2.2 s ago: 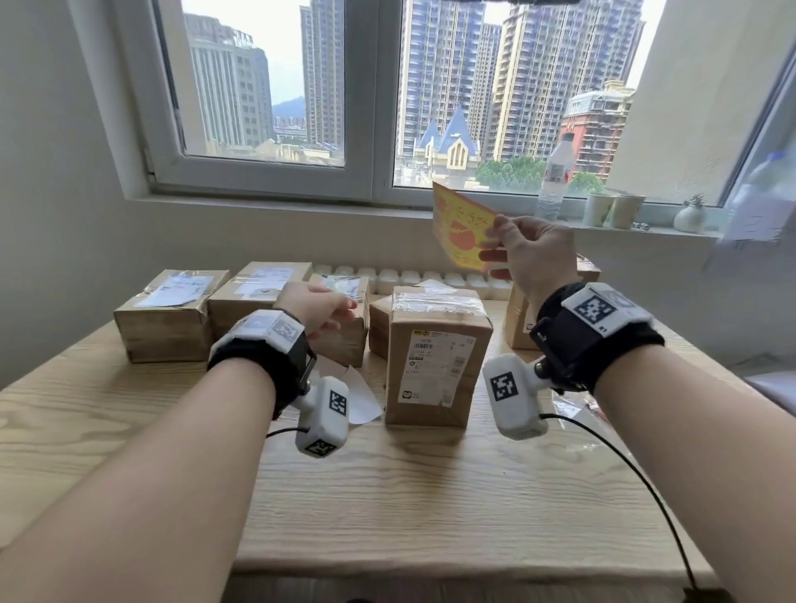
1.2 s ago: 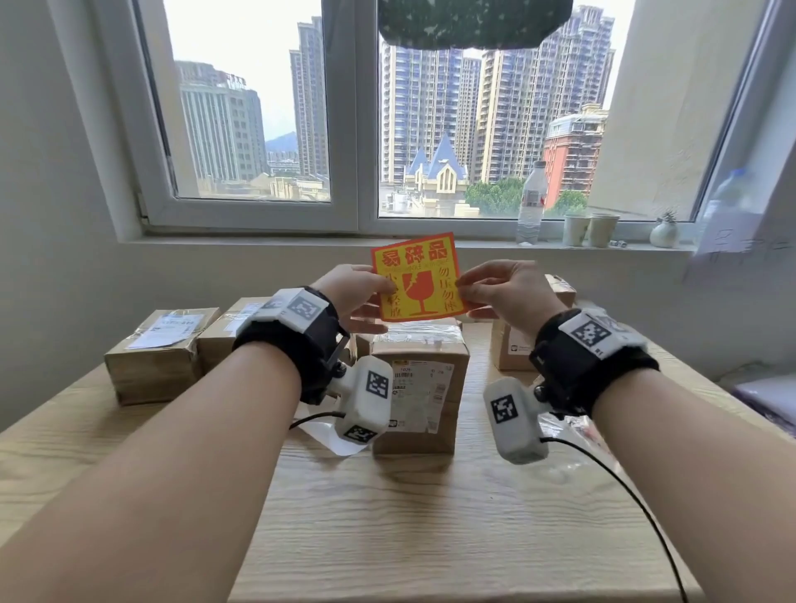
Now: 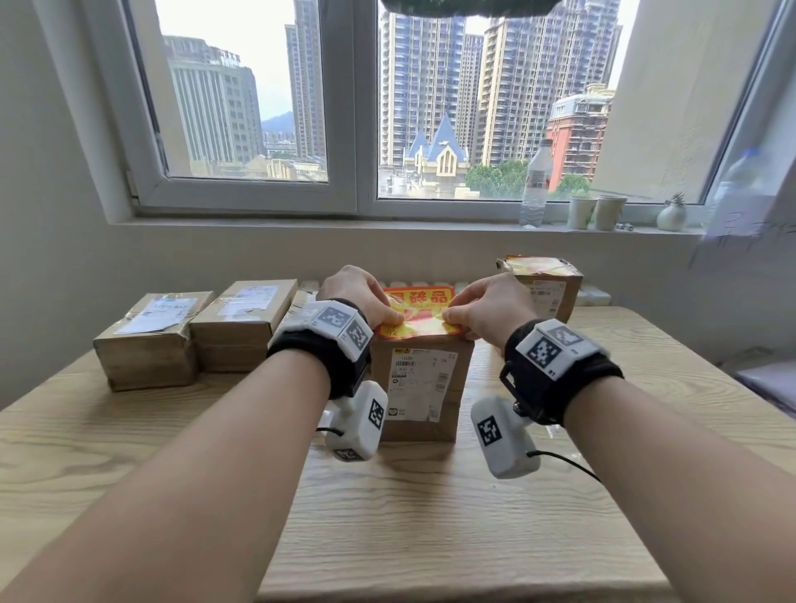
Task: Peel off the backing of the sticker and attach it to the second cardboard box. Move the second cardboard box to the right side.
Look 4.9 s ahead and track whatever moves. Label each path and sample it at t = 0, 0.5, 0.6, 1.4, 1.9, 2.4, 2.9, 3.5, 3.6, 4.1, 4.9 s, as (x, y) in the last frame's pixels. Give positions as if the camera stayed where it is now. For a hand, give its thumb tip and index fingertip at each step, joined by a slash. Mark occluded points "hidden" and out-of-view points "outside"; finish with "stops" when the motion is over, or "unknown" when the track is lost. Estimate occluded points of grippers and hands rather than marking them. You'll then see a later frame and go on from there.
cardboard box with yellow-marked label: (420, 377) (407, 373) (405, 371) (477, 325) (499, 323) (493, 330) (485, 333) (472, 315) (472, 311) (473, 304) (479, 303)
cardboard box with blue-marked label: (361, 342) (361, 342) (361, 342) (361, 342) (393, 337) (415, 334) (408, 333) (367, 315) (367, 315) (367, 315) (396, 354)
yellow and red fragile sticker: (419, 312) (411, 316) (408, 315) (478, 248) (499, 273) (494, 286) (489, 290) (472, 274) stops
left hand: (409, 310)/(391, 305) (395, 316)/(392, 304) (376, 312)/(379, 298) (443, 252)/(436, 267) (477, 284)/(466, 282) (426, 319)/(403, 295) (428, 360)/(410, 356) (439, 305)/(434, 303) (437, 305)/(433, 302) (435, 303)/(432, 303) (376, 337)/(360, 309)
right hand: (438, 315)/(445, 311) (431, 316)/(433, 304) (437, 315)/(438, 302) (516, 247)/(520, 282) (531, 275)/(533, 286) (492, 286)/(524, 272) (492, 322)/(533, 284) (501, 307)/(508, 299) (503, 304)/(508, 298) (509, 304)/(510, 302) (422, 350)/(427, 349)

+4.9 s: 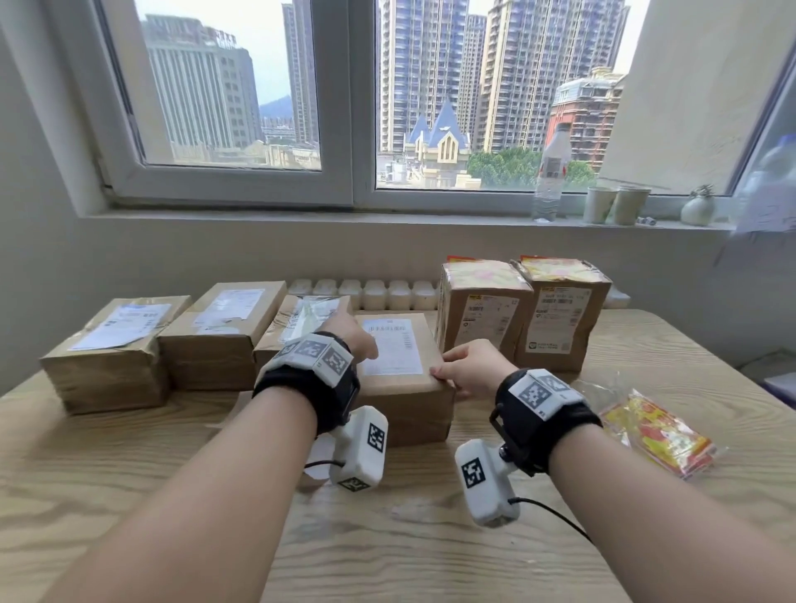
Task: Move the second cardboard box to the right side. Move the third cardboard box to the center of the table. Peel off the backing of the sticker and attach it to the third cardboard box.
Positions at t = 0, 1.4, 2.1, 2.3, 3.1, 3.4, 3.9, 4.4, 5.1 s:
cardboard box with blue-marked label: (396, 373) (421, 406) (428, 398) stops
yellow and red fragile sticker: hidden hidden hidden hidden hidden hidden (568, 445) (576, 438) (568, 367)
clear plastic bag of stickers: (653, 429) (653, 429) (653, 429) (658, 483) (625, 454) (604, 447) (597, 456) (625, 469) (610, 469)
left hand: (373, 354)/(355, 319) (379, 437)/(366, 385) (572, 373)/(592, 373) (618, 415)/(633, 421) (559, 436)/(564, 430) (549, 423)/(546, 424) (523, 412)/(522, 412) (545, 390)/(545, 389) (573, 301)/(566, 311)
right hand: (426, 369)/(432, 367) (472, 415)/(475, 385) (616, 417)/(612, 405) (622, 454)/(636, 427) (615, 456)/(623, 412) (619, 465)/(608, 433) (608, 449)/(615, 445) (650, 441)/(651, 448) (607, 339)/(613, 347)

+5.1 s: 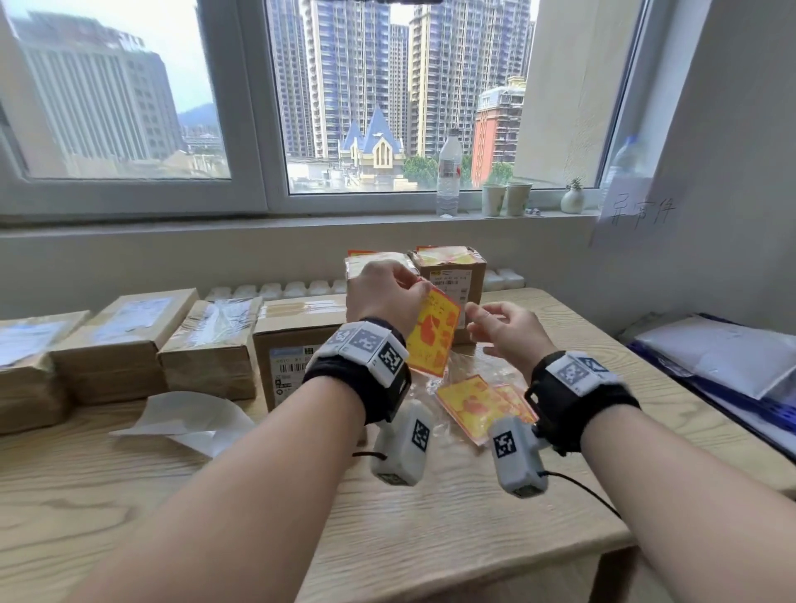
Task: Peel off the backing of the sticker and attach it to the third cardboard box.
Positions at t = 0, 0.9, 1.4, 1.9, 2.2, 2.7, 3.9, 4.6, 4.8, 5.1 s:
yellow and red fragile sticker: (430, 331) (455, 310) (454, 316) (456, 318) (447, 326) (419, 350) (355, 265) (311, 215) (316, 227) (314, 252)
white sticker backing paper: hidden hidden hidden hidden hidden hidden (208, 427) (230, 439) stops
left hand: (429, 277)/(424, 285) (409, 304)/(414, 312) (407, 311)/(410, 317) (403, 306)/(408, 316) (402, 303)/(407, 312) (417, 301)/(422, 304) (177, 389)/(168, 394) (323, 203)/(316, 238) (298, 241)/(302, 249) (281, 252)/(281, 265)
right hand: (465, 307)/(475, 313) (466, 303)/(468, 299) (463, 310)/(467, 306) (463, 312)/(465, 309) (456, 312)/(471, 298) (421, 300)/(423, 303) (386, 224)/(378, 237) (320, 225)/(317, 232) (297, 257)/(307, 260) (343, 269)/(338, 263)

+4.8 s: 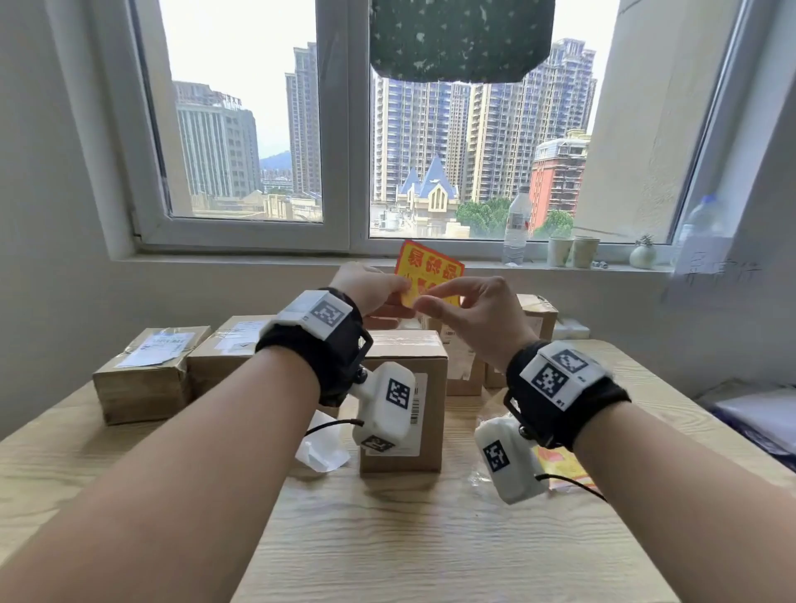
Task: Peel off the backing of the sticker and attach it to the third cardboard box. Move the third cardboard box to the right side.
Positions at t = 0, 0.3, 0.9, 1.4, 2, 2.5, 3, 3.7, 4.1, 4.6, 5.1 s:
cardboard box with blue-marked label: (404, 404) (404, 404) (404, 404) (404, 404) (404, 404) (404, 404) (393, 373) (382, 329) (387, 335) (387, 324) (387, 324)
yellow and red fragile sticker: (428, 274) (419, 293) (400, 314) (401, 336) (401, 343) (398, 343) (389, 320) (382, 297) (388, 304) stops
left hand: (409, 284)/(410, 290) (393, 291)/(390, 302) (379, 309)/(374, 328) (381, 327)/(367, 337) (399, 337)/(355, 345) (353, 330)/(353, 323) (377, 367)/(371, 345) (381, 332)/(367, 311) (383, 335)/(372, 318) (365, 311)/(357, 283) (369, 299)/(374, 291)
right hand: (416, 297)/(421, 300) (442, 309)/(439, 304) (435, 319)/(423, 312) (431, 335)/(423, 331) (429, 340)/(423, 337) (434, 334)/(435, 336) (427, 316)/(433, 355) (411, 309)/(418, 293) (416, 315)/(414, 307) (444, 293)/(431, 289) (430, 294)/(425, 298)

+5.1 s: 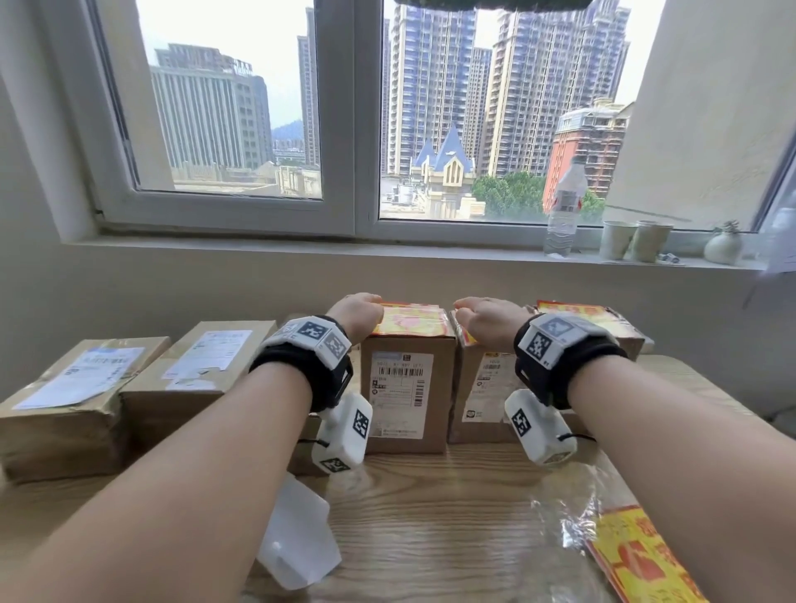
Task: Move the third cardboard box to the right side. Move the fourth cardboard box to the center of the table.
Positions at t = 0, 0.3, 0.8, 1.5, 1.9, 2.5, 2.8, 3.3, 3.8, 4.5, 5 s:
cardboard box with taped-over label: (266, 384) (266, 384) (275, 419) (266, 386) (253, 364) (409, 479) (416, 488) (408, 514) (441, 548) stops
clear plastic bag of stickers: (622, 547) (622, 547) (622, 547) (622, 547) (622, 547) (622, 547) (622, 547) (622, 547) outside outside outside
left hand: (375, 312)/(383, 298) (341, 309)/(346, 303) (249, 383)/(262, 385) (254, 419)/(239, 364) (226, 415)/(217, 339) (358, 505)/(350, 397) (361, 518)/(353, 412) (369, 530)/(348, 440) (428, 412)/(392, 357) (582, 571)/(593, 558) (593, 527)/(584, 511)
right hand: (462, 309)/(454, 310) (452, 295)/(441, 289) (322, 403)/(335, 427) (299, 392)/(322, 394) (313, 395)/(326, 370) (436, 484)/(468, 448) (441, 502)/(470, 467) (453, 532)/(467, 484) (584, 555)/(595, 520) (667, 518)/(663, 512) (654, 567)/(644, 523)

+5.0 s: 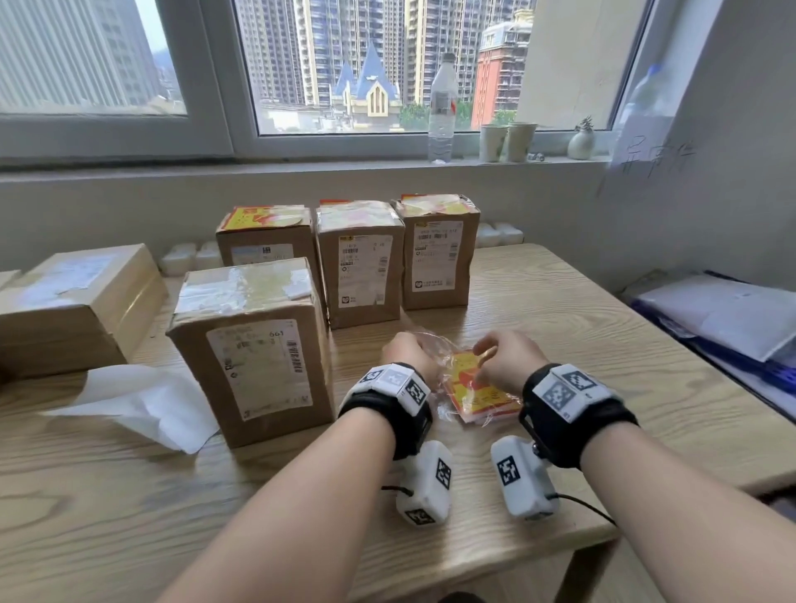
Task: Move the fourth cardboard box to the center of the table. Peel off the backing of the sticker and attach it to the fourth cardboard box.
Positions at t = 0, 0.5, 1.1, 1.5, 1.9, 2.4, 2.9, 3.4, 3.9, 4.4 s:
yellow and red fragile sticker: (470, 379) (464, 365) (440, 272) (415, 222) (400, 225) (409, 231) (385, 300) (369, 287) (389, 234) (360, 208)
clear plastic bag of stickers: (473, 388) (494, 389) (457, 443) stops
white sticker backing paper: hidden hidden hidden hidden hidden hidden hidden hidden (342, 256) (319, 227)
left hand: (434, 362)/(432, 355) (436, 328)/(437, 333) (386, 240)/(386, 243) (357, 230)/(355, 234) (337, 235)/(340, 243) (332, 248)/(339, 250) (360, 245)/(366, 245) (367, 249)/(367, 254) (286, 231)/(298, 221) (299, 203)/(289, 192)
right hand: (475, 379)/(473, 354) (504, 350)/(495, 350) (496, 301)/(492, 305) (484, 172)/(452, 203) (428, 216)/(440, 203) (439, 236)/(454, 213) (356, 248)/(360, 245) (383, 235)/(378, 243) (416, 222)/(412, 237) (407, 198)/(397, 207)

